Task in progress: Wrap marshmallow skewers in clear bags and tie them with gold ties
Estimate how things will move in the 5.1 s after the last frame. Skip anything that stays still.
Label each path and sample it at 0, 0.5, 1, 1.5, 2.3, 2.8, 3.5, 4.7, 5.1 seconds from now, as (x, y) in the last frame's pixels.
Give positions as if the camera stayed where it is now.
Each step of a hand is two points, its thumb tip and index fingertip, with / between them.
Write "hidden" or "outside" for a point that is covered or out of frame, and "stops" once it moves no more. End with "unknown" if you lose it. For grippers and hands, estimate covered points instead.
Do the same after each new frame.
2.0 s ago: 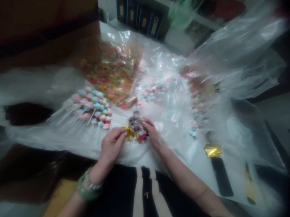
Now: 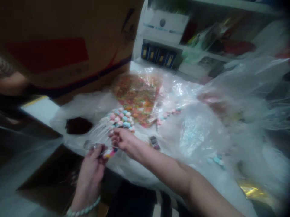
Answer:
clear bag with colorful print: (99, 150) (103, 147) (134, 144) (145, 141) (142, 143) (122, 136) (121, 138) (130, 143) (128, 140)
pastel marshmallow skewer: (122, 128) (129, 132) (151, 130) (153, 130) (153, 129) (149, 143) (145, 150) (144, 153) (145, 150)
left hand: (103, 144)/(100, 146) (104, 144)/(104, 146) (136, 135)/(134, 134) (151, 136)/(145, 137) (145, 140)/(144, 141) (124, 137)/(127, 135) (125, 135)/(123, 135) (135, 138)/(132, 139) (131, 137)/(128, 139)
right hand: (112, 131)/(114, 131) (129, 142)/(134, 146) (157, 145)/(158, 147) (153, 145)/(153, 147) (151, 142)/(152, 145) (160, 153)/(153, 152) (161, 160)/(155, 164) (155, 162)/(154, 165) (155, 158)/(155, 161)

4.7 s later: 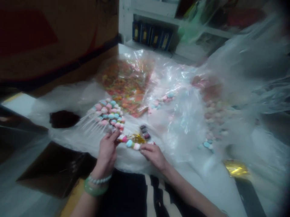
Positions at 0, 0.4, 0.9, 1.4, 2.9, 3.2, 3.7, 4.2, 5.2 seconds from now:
clear bag with colorful print: (115, 134) (114, 132) (118, 133) (119, 133) (121, 130) (123, 129) (121, 130) (121, 131) (125, 131)
pastel marshmallow skewer: (130, 143) (131, 141) (131, 142) (133, 141) (133, 139) (133, 139) (134, 139) (131, 141) (135, 139)
left hand: (120, 130)/(118, 130) (117, 129)/(114, 131) (123, 130)/(120, 130) (125, 130)/(124, 130) (128, 129)/(127, 131) (128, 128)/(129, 132) (128, 128)/(127, 127) (130, 128)/(129, 129) (130, 131)/(132, 131)
right hand: (141, 151)/(140, 154) (141, 147)/(142, 150) (141, 149)/(141, 152) (144, 148)/(140, 152) (142, 148)/(141, 150) (143, 150)/(137, 148) (142, 148)/(140, 150) (143, 152)/(137, 151) (142, 149)/(142, 153)

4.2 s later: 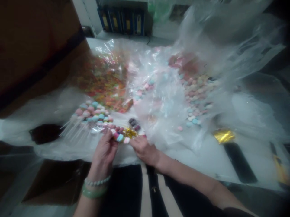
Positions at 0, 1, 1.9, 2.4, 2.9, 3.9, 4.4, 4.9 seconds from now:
left hand: (113, 126)/(113, 127) (115, 128)/(118, 128) (114, 127)/(115, 128) (114, 126)/(116, 129) (112, 124)/(115, 128) (113, 124)/(117, 128) (107, 122)/(111, 125) (109, 124)/(113, 125)
right hand: (134, 145)/(127, 146) (131, 143)/(131, 146) (131, 145)/(134, 147) (132, 147)/(128, 150) (127, 147)/(130, 147) (128, 147)/(130, 148) (127, 143)/(128, 145) (130, 142)/(129, 144)

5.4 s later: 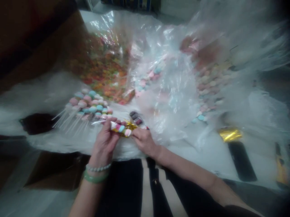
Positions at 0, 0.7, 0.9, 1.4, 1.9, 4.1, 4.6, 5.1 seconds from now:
left hand: (109, 116)/(113, 119) (109, 118)/(112, 120) (110, 118)/(113, 120) (112, 117)/(118, 120) (111, 115)/(117, 119) (106, 115)/(113, 118) (103, 113)/(110, 118) (109, 115)/(112, 119)
right hand: (132, 137)/(130, 140) (129, 139)/(125, 132) (131, 140)/(120, 132) (129, 137)/(121, 131) unknown

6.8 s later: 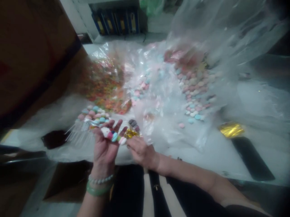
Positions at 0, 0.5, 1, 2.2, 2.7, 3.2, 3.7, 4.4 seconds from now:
clear bag with colorful print: (99, 128) (104, 131) (106, 129) (109, 127) (110, 126) (107, 126) (110, 125) (112, 125)
pastel marshmallow skewer: (115, 137) (116, 140) (119, 136) (120, 136) (121, 134) (122, 133) (122, 132) hidden
left hand: (97, 123)/(104, 125) (100, 129)/(114, 125) (107, 128)/(115, 122) (110, 126)/(119, 126) (112, 127)/(117, 122) (106, 123)/(117, 122) (112, 127)/(114, 122) (115, 124)/(118, 124)
right hand: (129, 147)/(124, 147) (129, 148)/(128, 152) (130, 140)/(126, 141) (130, 142)/(134, 144) (132, 142)/(135, 144) (130, 140)/(135, 140) (131, 141)/(134, 141) unknown

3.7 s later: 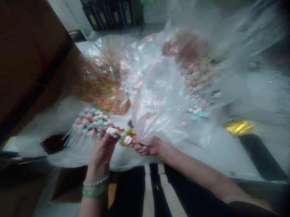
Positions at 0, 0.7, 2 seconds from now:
clear bag with colorful print: (106, 130) (109, 130) (113, 132)
left hand: (109, 131)/(111, 126) (112, 128)/(116, 127) (110, 126)/(118, 125)

